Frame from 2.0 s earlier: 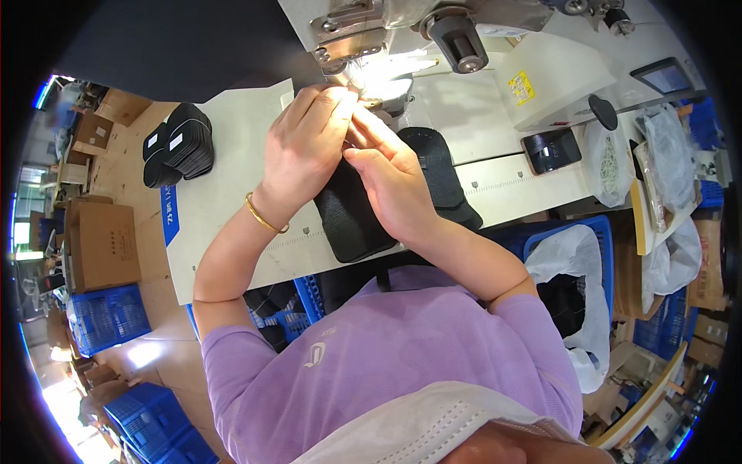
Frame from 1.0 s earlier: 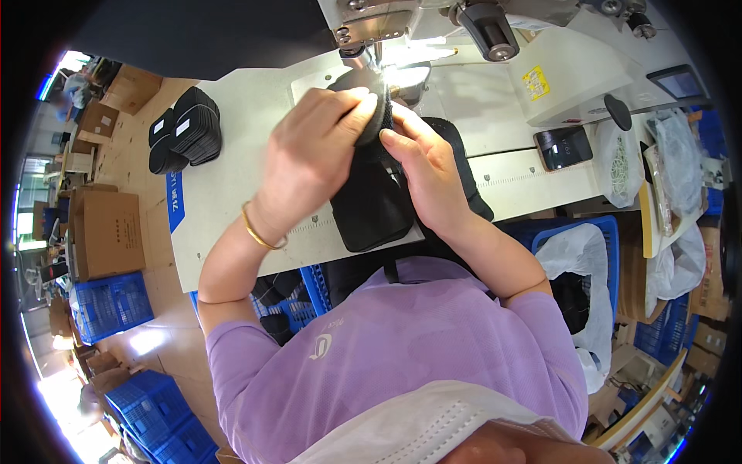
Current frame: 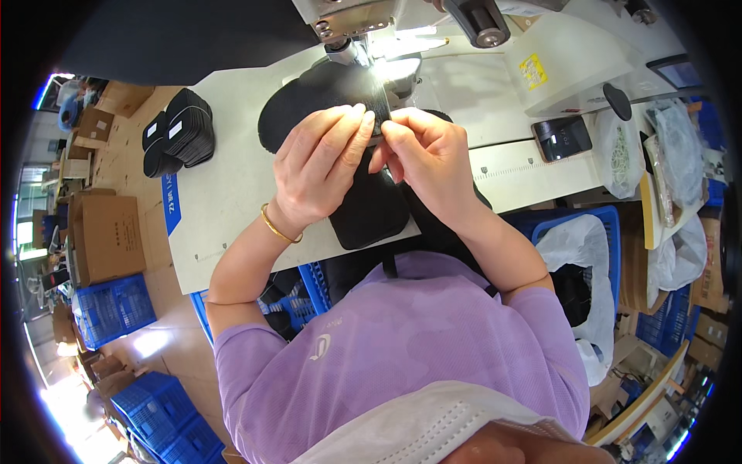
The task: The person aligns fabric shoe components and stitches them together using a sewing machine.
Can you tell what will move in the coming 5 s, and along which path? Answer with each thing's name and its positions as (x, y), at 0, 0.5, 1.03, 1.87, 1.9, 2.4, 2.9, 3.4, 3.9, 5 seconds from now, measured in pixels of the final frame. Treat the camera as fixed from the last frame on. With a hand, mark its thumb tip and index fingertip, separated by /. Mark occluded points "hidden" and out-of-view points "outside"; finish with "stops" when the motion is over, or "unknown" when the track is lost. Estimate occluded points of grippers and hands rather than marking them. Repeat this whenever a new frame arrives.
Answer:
black layered shoe tongue: (322, 102) (292, 83) (291, 89) (336, 110) (337, 110) (337, 82) (328, 87) (293, 66) (258, 47) (258, 47)
smooth black tongue lining: (366, 200) (366, 200) (366, 200) (366, 200) (366, 200) (366, 200) (366, 200) (366, 200) (347, 203) (365, 206)
left hand: (353, 140)/(368, 117) (341, 101)/(353, 79) (351, 99)/(356, 74) (348, 145)/(363, 113) (352, 147)/(366, 115) (361, 121)/(366, 94) (302, 99)/(274, 61) (335, 62)/(305, 58) (376, 174)/(359, 135) (382, 173)/(374, 165)
right hand: (386, 125)/(373, 137) (382, 102)/(369, 117) (376, 119)/(362, 126) (372, 143)/(362, 145) (372, 144)/(361, 148) (372, 118)/(359, 133) (398, 127)/(392, 110) (446, 162)/(471, 126) (442, 154)/(465, 132) (434, 158)/(457, 134)

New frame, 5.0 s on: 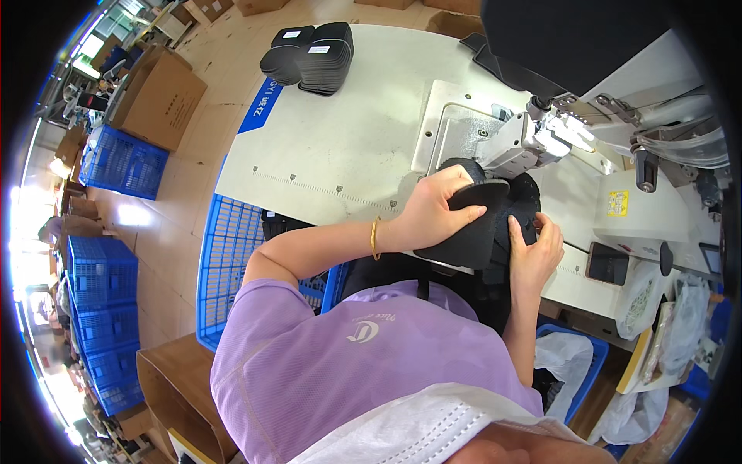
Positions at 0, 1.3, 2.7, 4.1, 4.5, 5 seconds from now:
smooth black tongue lining: (470, 226) (493, 206) (532, 131) (542, 132) (545, 127) (545, 118)
left hand: (479, 209)/(477, 198) (506, 193)/(514, 177) (505, 95)/(506, 86) (490, 160)/(518, 152) (490, 149)/(519, 136) (497, 138)/(523, 126)
right hand: (513, 222)/(540, 214) (537, 199)/(530, 182) (533, 167)/(517, 164) (502, 188)/(502, 148) (497, 175)/(504, 132) (497, 168)/(509, 123)

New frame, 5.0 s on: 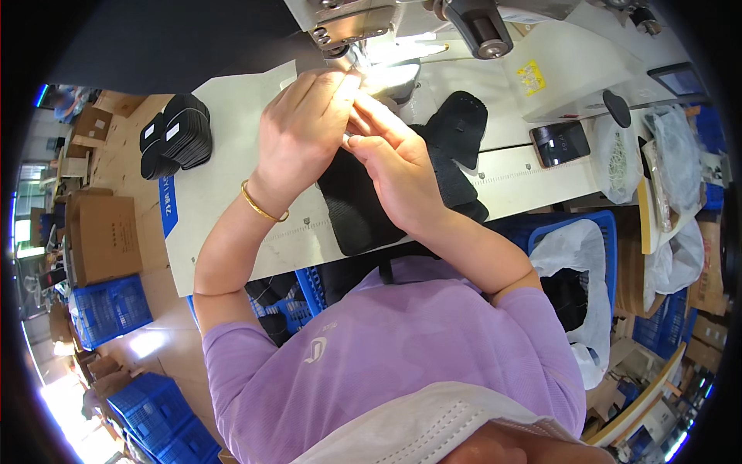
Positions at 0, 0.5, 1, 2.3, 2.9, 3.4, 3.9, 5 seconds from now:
smooth black tongue lining: (325, 72) (307, 93) (311, 106) (301, 94) (305, 92) (335, 118) (334, 101) hidden
left hand: (341, 109)/(354, 80) (318, 115)/(349, 88) (350, 131)/(367, 90) (350, 123)/(355, 98) (342, 101)/(351, 73) (330, 174)/(349, 138) (357, 154)/(373, 115) (337, 58)/(309, 46)
right hand: (351, 141)/(343, 85) (360, 136)/(349, 91) (374, 142)/(363, 96) (383, 102)/(366, 117) (376, 127)/(361, 137) (372, 147)/(355, 130) (380, 139)/(357, 134) (467, 136)/(496, 133)

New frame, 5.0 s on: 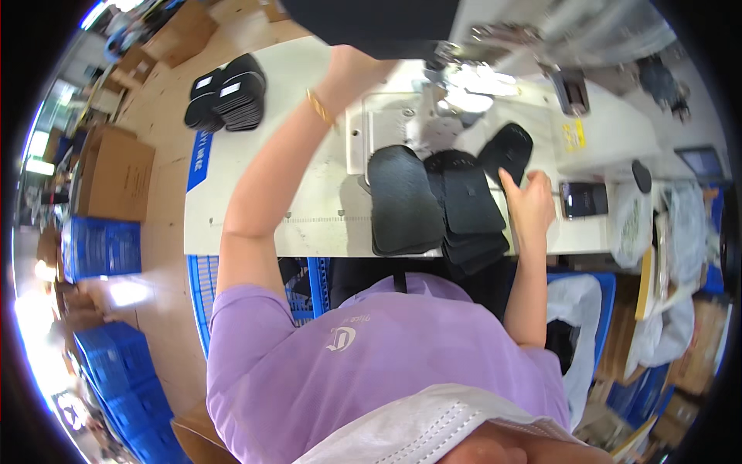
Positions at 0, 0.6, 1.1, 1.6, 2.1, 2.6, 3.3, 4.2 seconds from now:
smooth black tongue lining: (402, 200) (382, 167) (396, 171) (401, 143) (421, 99) (415, 90) (406, 79) (404, 104)
black mesh shoe tongue piece: (504, 157) (518, 161) (437, 169) hidden hidden hidden hidden (427, 134)
left hand: (417, 70)/(392, 50) (380, 152)/(389, 137) (378, 156)/(378, 134) (392, 122)/(385, 93) (410, 67)/(409, 57) (413, 134)/(436, 120) (413, 112)/(430, 94) (404, 114)/(428, 98)
right hand: (506, 174)/(531, 177) (547, 204)/(578, 189) (451, 220)/(455, 205) (451, 191)/(440, 180) (458, 130)/(443, 133) (450, 131)/(439, 139) (448, 124)/(434, 131) (432, 136)/(419, 129)

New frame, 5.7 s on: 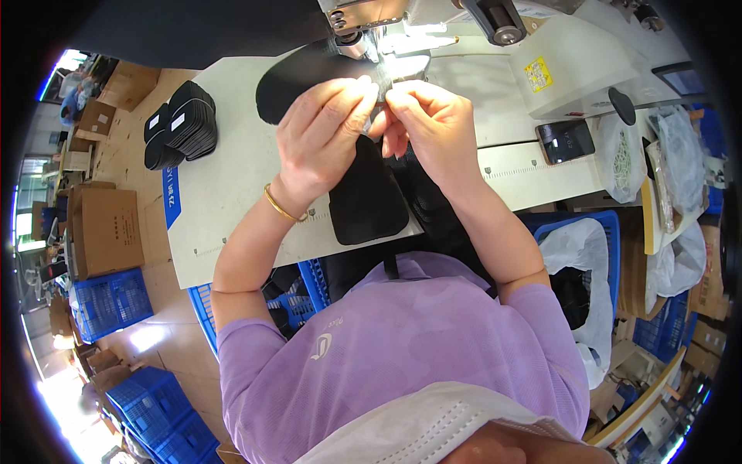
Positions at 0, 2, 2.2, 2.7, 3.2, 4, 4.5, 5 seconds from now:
smooth black tongue lining: (313, 84) (333, 73) (333, 67) (344, 93) hidden hidden hidden hidden
smooth black tongue lining: (366, 194) (366, 194) (366, 194) (366, 194) (368, 189) (336, 156) (332, 105) (339, 76)
black mesh shoe tongue piece: (427, 191) (427, 191) (427, 191) (427, 191) (427, 161) (365, 137) hidden hidden
left hand: (353, 117)/(365, 94) (356, 114)/(377, 84) (353, 106)/(372, 79) (328, 36)/(330, 35) (360, 183)/(343, 144) (321, 137)/(307, 116) (335, 78)/(329, 59) (323, 48)/(322, 30)
right hand: (391, 96)/(378, 116) (380, 112)/(359, 118) (378, 107)/(359, 112) (431, 171)/(456, 134) (440, 161)/(460, 127) (408, 179)/(406, 170) (397, 132)/(386, 150) (385, 101)/(377, 121)

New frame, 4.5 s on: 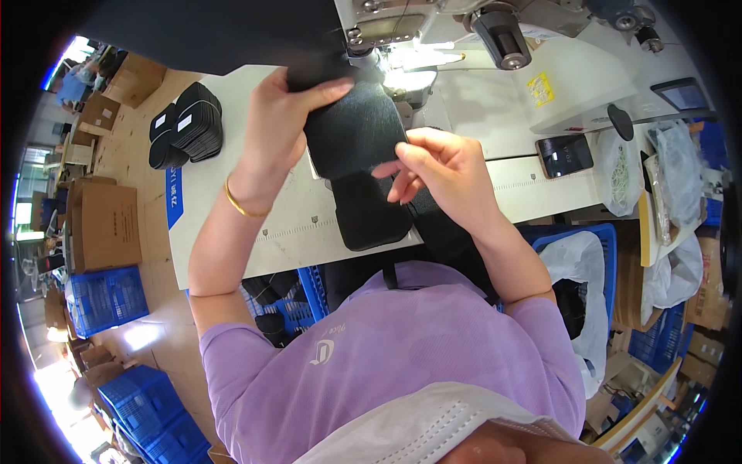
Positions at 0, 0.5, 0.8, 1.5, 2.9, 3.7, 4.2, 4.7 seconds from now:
smooth black tongue lining: (345, 119) (352, 90) (363, 79) (342, 74) (354, 127) (318, 92) (337, 104) (357, 118)
left hand: (344, 89)/(338, 70) (332, 58)/(332, 40) (356, 126)/(361, 109) (354, 107)/(370, 82) (367, 167)/(388, 155) (360, 111)/(370, 89) (371, 115)/(375, 84) (326, 134)/(353, 101)
right hand: (403, 145)/(391, 162) (392, 114)/(383, 133) (397, 119)/(389, 142) (388, 119)/(373, 128) (396, 155)/(386, 170) (396, 106)/(380, 121) (393, 124)/(376, 136) (379, 137)/(365, 124)

